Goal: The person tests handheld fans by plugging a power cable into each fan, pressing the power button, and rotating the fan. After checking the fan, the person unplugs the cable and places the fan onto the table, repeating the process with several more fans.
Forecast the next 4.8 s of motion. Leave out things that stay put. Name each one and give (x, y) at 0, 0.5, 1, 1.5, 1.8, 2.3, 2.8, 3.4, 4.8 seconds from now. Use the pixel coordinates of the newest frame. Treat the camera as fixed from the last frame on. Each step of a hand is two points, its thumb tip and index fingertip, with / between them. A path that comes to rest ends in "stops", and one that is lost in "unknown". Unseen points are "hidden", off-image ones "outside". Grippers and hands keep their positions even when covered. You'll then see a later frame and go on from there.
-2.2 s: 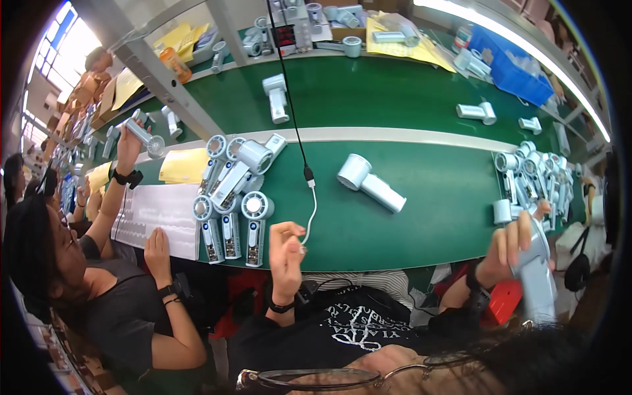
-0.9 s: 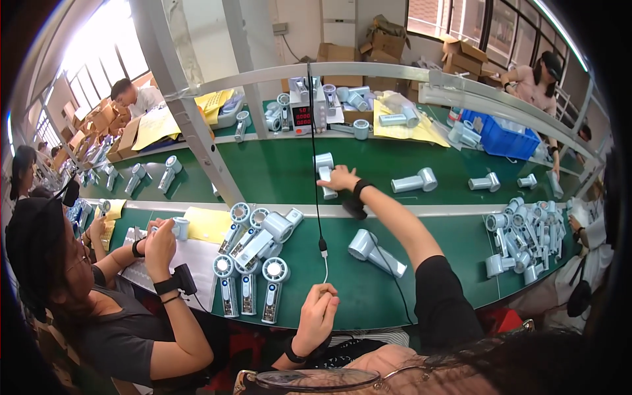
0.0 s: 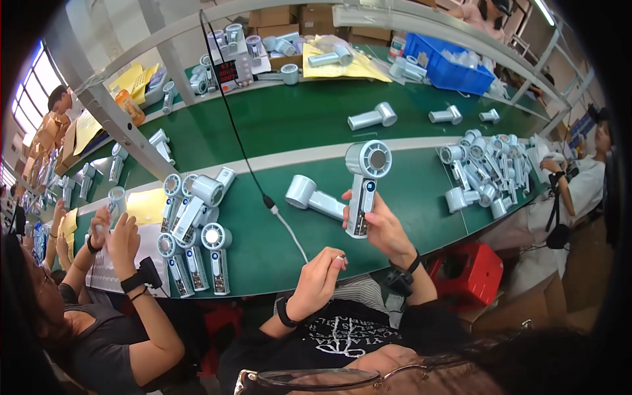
light blue handheld fan: (365, 183) (361, 207) (361, 204) (363, 205) (360, 212) (362, 242) (362, 247) (369, 246) (349, 116)
left hand: (337, 258)/(340, 261) (349, 260)/(348, 261) (339, 254)/(338, 259) (335, 254)/(335, 260) (329, 255)/(327, 259) (321, 268)/(320, 277) (310, 259)/(320, 263) (306, 264)/(305, 276) (285, 255)/(287, 266)
right hand: (363, 214)/(351, 188) (369, 222)/(351, 204) (344, 234)/(345, 209) (338, 236)/(345, 211) (337, 247)/(352, 213) (364, 257)/(383, 209) (363, 262)/(392, 223) (386, 259)/(422, 214) (318, 110)/(327, 93)

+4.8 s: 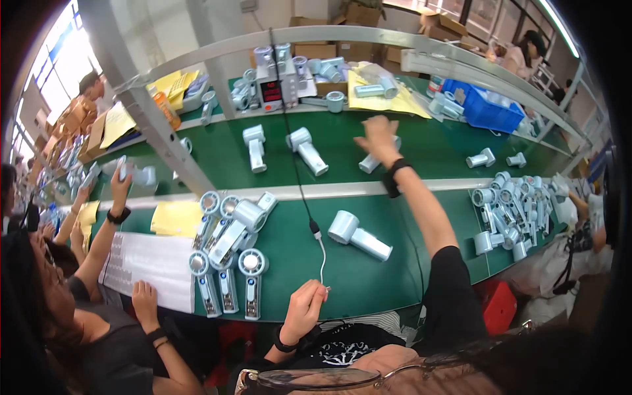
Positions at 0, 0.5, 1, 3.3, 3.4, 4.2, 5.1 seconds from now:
light blue handheld fan: (307, 151) (336, 157) (448, 235) (412, 299) (413, 298) (503, 306) (421, 155)
left hand: (323, 287)/(322, 298) (320, 288)/(320, 298) (364, 293)/(364, 300) (356, 305)/(353, 314) (356, 305)/(352, 314) (328, 292)/(329, 302) (327, 283)/(331, 290)
right hand: (358, 142)/(367, 125) (315, 168)/(312, 146) (404, 241)/(395, 207) (407, 315)/(438, 278) (408, 316)/(439, 279) (520, 306)/(558, 270) (416, 142)/(427, 130)

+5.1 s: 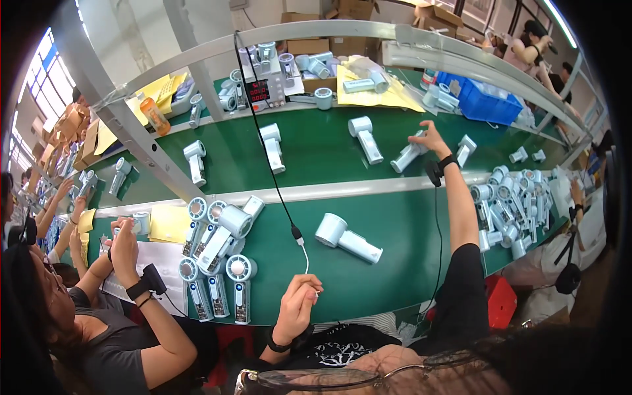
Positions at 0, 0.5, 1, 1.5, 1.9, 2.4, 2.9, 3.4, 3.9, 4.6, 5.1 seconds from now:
light blue handheld fan: (411, 152) (488, 179) stops
light blue handheld fan: (365, 138) (351, 152) (351, 214) stops
light blue handheld fan: (272, 146) (272, 146) (272, 146) (316, 153) (383, 269) (380, 285) (388, 266) (390, 274) (396, 297) (389, 291) (317, 262)
light blue handheld fan: (196, 161) (196, 161) (196, 161) (196, 161) (196, 161) (196, 161) (196, 161) (196, 161) (196, 161) (196, 161) (310, 146)
left hand: (312, 288)/(318, 294) (304, 289)/(311, 294) (301, 292)/(304, 302) (301, 293)/(307, 301) (364, 296)/(368, 299) (361, 297)/(362, 297) (355, 291)/(355, 295) (352, 299)/(352, 300) (343, 308)/(341, 312) (334, 301)/(337, 306) (290, 292)/(299, 300)
right hand: (408, 137)/(420, 123) (361, 169)/(372, 154) (304, 152)/(323, 150) (340, 173)/(342, 150) (386, 258)/(371, 236) (388, 261)/(371, 241) (371, 267)/(366, 250) (366, 288)/(376, 251) (389, 304)/(412, 250) (389, 296)/(418, 240) (312, 165)/(310, 155)

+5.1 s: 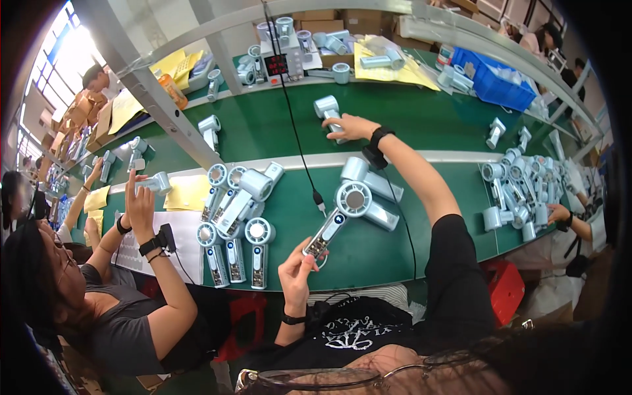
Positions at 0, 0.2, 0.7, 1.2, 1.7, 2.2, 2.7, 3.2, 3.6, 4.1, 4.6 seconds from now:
light blue handheld fan: (339, 217) (336, 216) (379, 230) (414, 238) (409, 242) (409, 247) (422, 245) (424, 244) (387, 228) (327, 209) (366, 218)
light blue handheld fan: (330, 117) (349, 119) (415, 198) (422, 197) stops
light blue handheld fan: (210, 133) (210, 133) (210, 133) (210, 133) (210, 133) (210, 133) (210, 133) (210, 133) (210, 133) (299, 121) (440, 189)
black and white power cable: (321, 205) (323, 204) (319, 206) (333, 208) (318, 207) (317, 207) (322, 214) (332, 217) (322, 208) (312, 182) (321, 203)
left hand: (308, 255)/(316, 264) (310, 256)/(316, 268) (335, 263)/(337, 277) (349, 273)/(354, 281) (341, 267)/(351, 269) (344, 269)/(352, 275) (363, 290)/(366, 296) (375, 305)/(382, 301) (362, 288)/(368, 284) (328, 272)/(334, 268) (347, 281)/(354, 279)
right hand: (330, 135)/(329, 126) (353, 138)/(348, 129) (414, 235)/(411, 216) (408, 253)/(440, 197) (395, 251)/(417, 207) (394, 264)/(416, 223) (404, 263)/(415, 217) (408, 263)/(409, 204) (408, 226)/(382, 176) (295, 144)/(295, 136) (440, 217)/(437, 202)

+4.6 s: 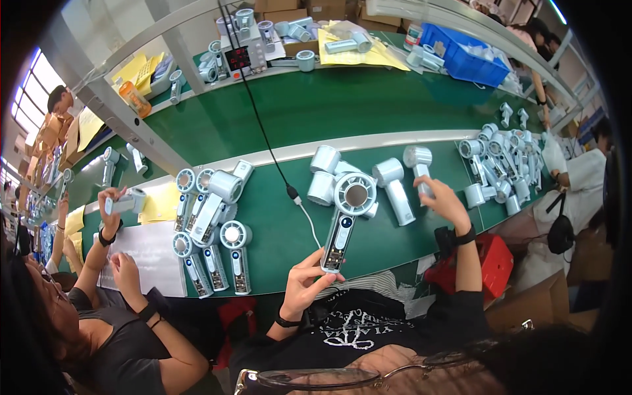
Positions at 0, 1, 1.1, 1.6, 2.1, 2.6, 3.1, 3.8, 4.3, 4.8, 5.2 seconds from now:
light blue handheld fan: (346, 218) (471, 209) (486, 234) (490, 212) (369, 107) (460, 107) stops
light blue handheld fan: (421, 173) (425, 183) (425, 183) (425, 183) (425, 183) (425, 183) (456, 199) (394, 205) (385, 202) (383, 207) (408, 237)
left hand: (334, 277)/(340, 274) (322, 257)/(322, 270) (319, 255)/(321, 266) (325, 259)/(329, 262) (325, 257)/(327, 270) (328, 257)/(331, 266) (360, 263)/(361, 271) (364, 245)/(363, 249) (350, 250)/(351, 250) (353, 253)/(347, 250) (349, 271)/(340, 270)
right hand: (422, 200)/(418, 185) (497, 235)/(487, 185) (469, 216)/(486, 186) (462, 194)/(434, 175) (370, 95)/(392, 97) (415, 195)/(429, 187) (428, 213)/(417, 188) (377, 211)/(367, 195) (357, 222)/(362, 195) (349, 239)/(375, 198) (387, 251)/(430, 190)

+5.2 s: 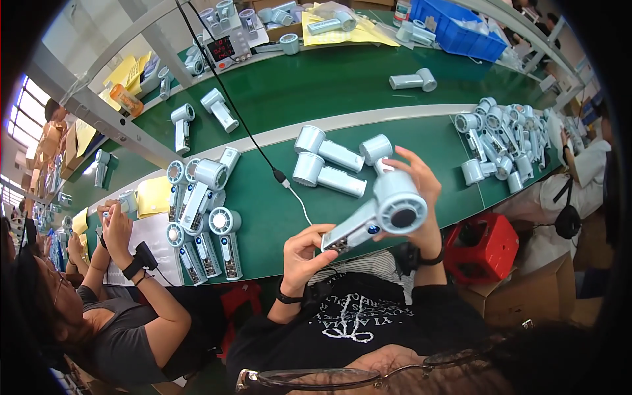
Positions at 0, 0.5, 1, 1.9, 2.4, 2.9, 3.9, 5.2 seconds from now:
light blue handheld fan: (378, 214) (378, 231) (532, 229) (345, 81) (362, 77) stops
light blue handheld fan: (220, 110) (220, 110) (220, 110) (220, 110) (235, 83) (292, 128) (371, 181) (313, 188)
light blue handheld fan: (183, 127) (183, 127) (183, 127) (183, 127) (183, 127) (183, 127) (183, 127) (388, 133)
black and white power cable: (285, 183) (282, 181) (275, 181) (268, 186) (269, 182) (262, 188) (281, 182) (274, 181)
left hand: (334, 253)/(325, 252) (317, 236)/(325, 239) (267, 236)/(278, 242) (295, 241)/(303, 245) (298, 243)/(304, 244) (326, 232)/(329, 232) (342, 230)/(340, 232) (288, 228)/(298, 234)
right hand: (369, 231)/(410, 164) (378, 246)/(403, 204) (536, 222)/(524, 163) (352, 67)/(362, 64) (285, 99)/(287, 84) (332, 152)/(323, 136) (353, 199)/(353, 171) (408, 171)/(403, 159)

